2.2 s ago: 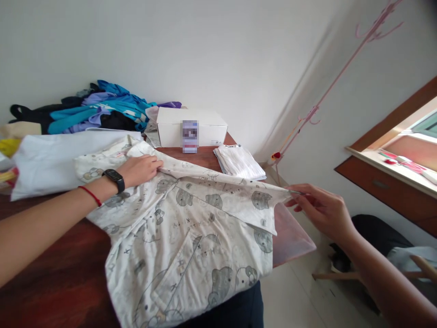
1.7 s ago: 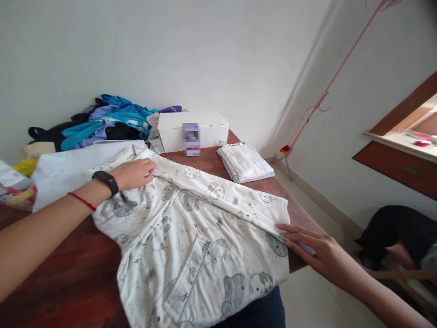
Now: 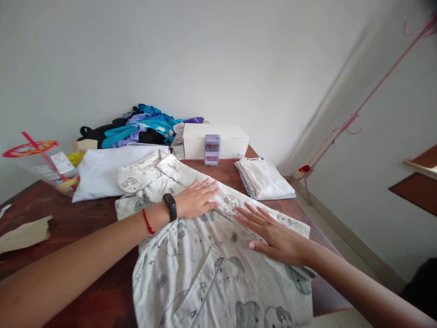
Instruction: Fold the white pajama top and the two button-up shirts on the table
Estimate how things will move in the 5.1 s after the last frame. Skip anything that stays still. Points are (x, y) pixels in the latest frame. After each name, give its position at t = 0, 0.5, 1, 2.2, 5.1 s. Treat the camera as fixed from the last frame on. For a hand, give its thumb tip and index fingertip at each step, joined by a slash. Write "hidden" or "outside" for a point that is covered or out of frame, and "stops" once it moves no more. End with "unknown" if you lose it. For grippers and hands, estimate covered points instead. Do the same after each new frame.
white cartoon-print pajama top: (212, 237) (203, 223) (203, 217) (208, 222) (204, 216)
left hand: (216, 202)/(218, 188) (210, 198)/(214, 184) stops
right hand: (248, 248)/(234, 217) (228, 226)/(218, 206) (232, 220)/(221, 206) (236, 219)/(224, 206) unknown

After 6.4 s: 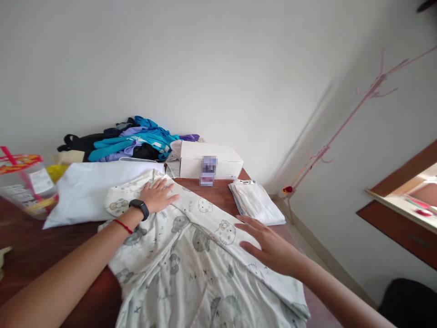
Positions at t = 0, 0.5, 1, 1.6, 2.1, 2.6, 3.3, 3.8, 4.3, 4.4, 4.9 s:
white cartoon-print pajama top: (201, 251) (196, 259) (197, 255) (199, 268) (197, 302) (198, 299) (199, 294) (196, 276) (201, 271) (205, 275) (209, 286)
left hand: (178, 196)/(173, 184) (179, 196)/(173, 185) (179, 195)/(173, 185) (177, 202)/(178, 189) outside unknown
right hand: (241, 245)/(233, 227) (189, 214)/(190, 199) (256, 275)/(248, 247) outside outside outside outside outside/(237, 327) outside outside outside

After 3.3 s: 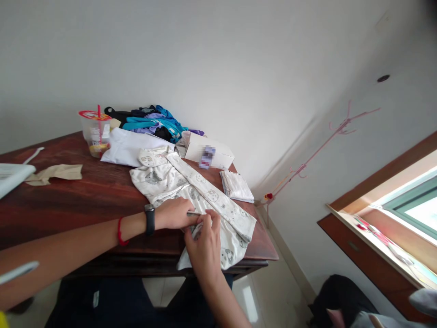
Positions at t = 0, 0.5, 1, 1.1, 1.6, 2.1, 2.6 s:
left hand: (204, 219)/(183, 222) (194, 219)/(186, 221) (195, 210)/(183, 215) (194, 211)/(182, 216) (211, 227)/(218, 217) (214, 225)/(214, 220) (211, 220)/(206, 220)
right hand: (194, 231)/(196, 225) (215, 233)/(210, 224) (215, 233)/(210, 233) (217, 237)/(213, 239) (215, 224)/(209, 227) (219, 224)/(214, 225) (210, 241)/(215, 233)

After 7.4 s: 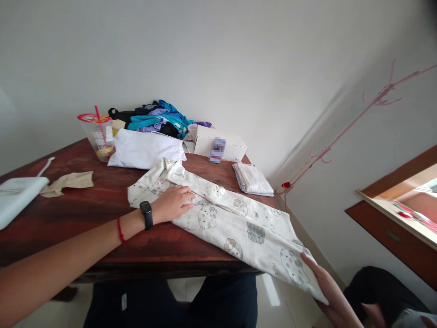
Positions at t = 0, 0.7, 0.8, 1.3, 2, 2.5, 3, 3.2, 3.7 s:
white cartoon-print pajama top: (222, 217) (218, 209) (217, 209) (216, 210) (217, 212) (222, 216) stops
left hand: (194, 204)/(195, 199) (186, 185)/(177, 188) (183, 187)/(174, 189) (228, 236)/(235, 220) (242, 228)/(243, 208) (237, 229)/(236, 208) (203, 207)/(203, 190) (186, 200)/(187, 186) (178, 209)/(180, 192)
right hand: (299, 256)/(294, 255) (284, 240)/(282, 240) (285, 240)/(283, 240) (288, 231)/(288, 234) (288, 227)/(288, 224) (287, 226)/(290, 232) (287, 227)/(291, 236) (288, 225)/(291, 235) (283, 211)/(283, 217)

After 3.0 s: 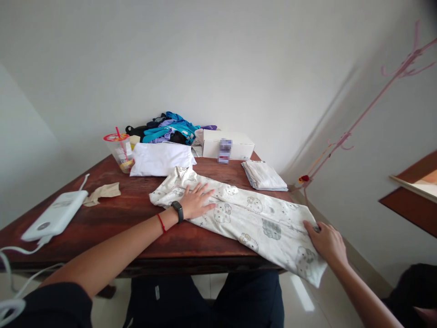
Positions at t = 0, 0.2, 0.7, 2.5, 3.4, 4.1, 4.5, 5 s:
white cartoon-print pajama top: (236, 214) (236, 215) (234, 212) (207, 219) (209, 214) (207, 212) stops
left hand: (216, 206)/(215, 190) (200, 200)/(200, 187) (193, 209)/(194, 194) (235, 186)/(240, 201) (234, 198)/(233, 195) (221, 198)/(216, 179) (226, 197)/(224, 188) (220, 198)/(218, 188)
right hand: (306, 221)/(312, 230) (307, 219)/(312, 229) (299, 204)/(301, 211) (223, 199)/(226, 203) (243, 240)/(234, 230) (250, 242)/(254, 220) (266, 245)/(257, 216) (262, 251)/(243, 228)

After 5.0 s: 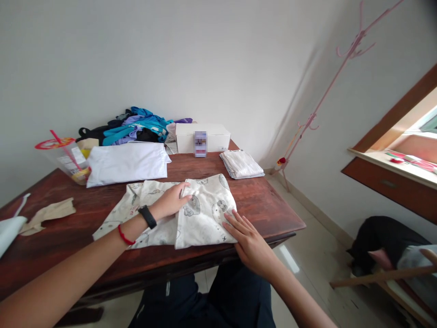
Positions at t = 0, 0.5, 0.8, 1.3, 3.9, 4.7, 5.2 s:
white cartoon-print pajama top: (179, 213) (179, 216) (177, 216) (174, 218) (181, 236) (168, 228) (172, 241)
left hand: (193, 197)/(192, 186) (230, 174)/(217, 180) (227, 178)/(221, 181) (220, 208)/(221, 190) unknown
right hand: (240, 242)/(220, 224) (241, 244)/(221, 224) (241, 246)/(220, 224) (232, 237)/(229, 213) (196, 188)/(202, 190) (206, 214)/(203, 214) (225, 258)/(218, 241)

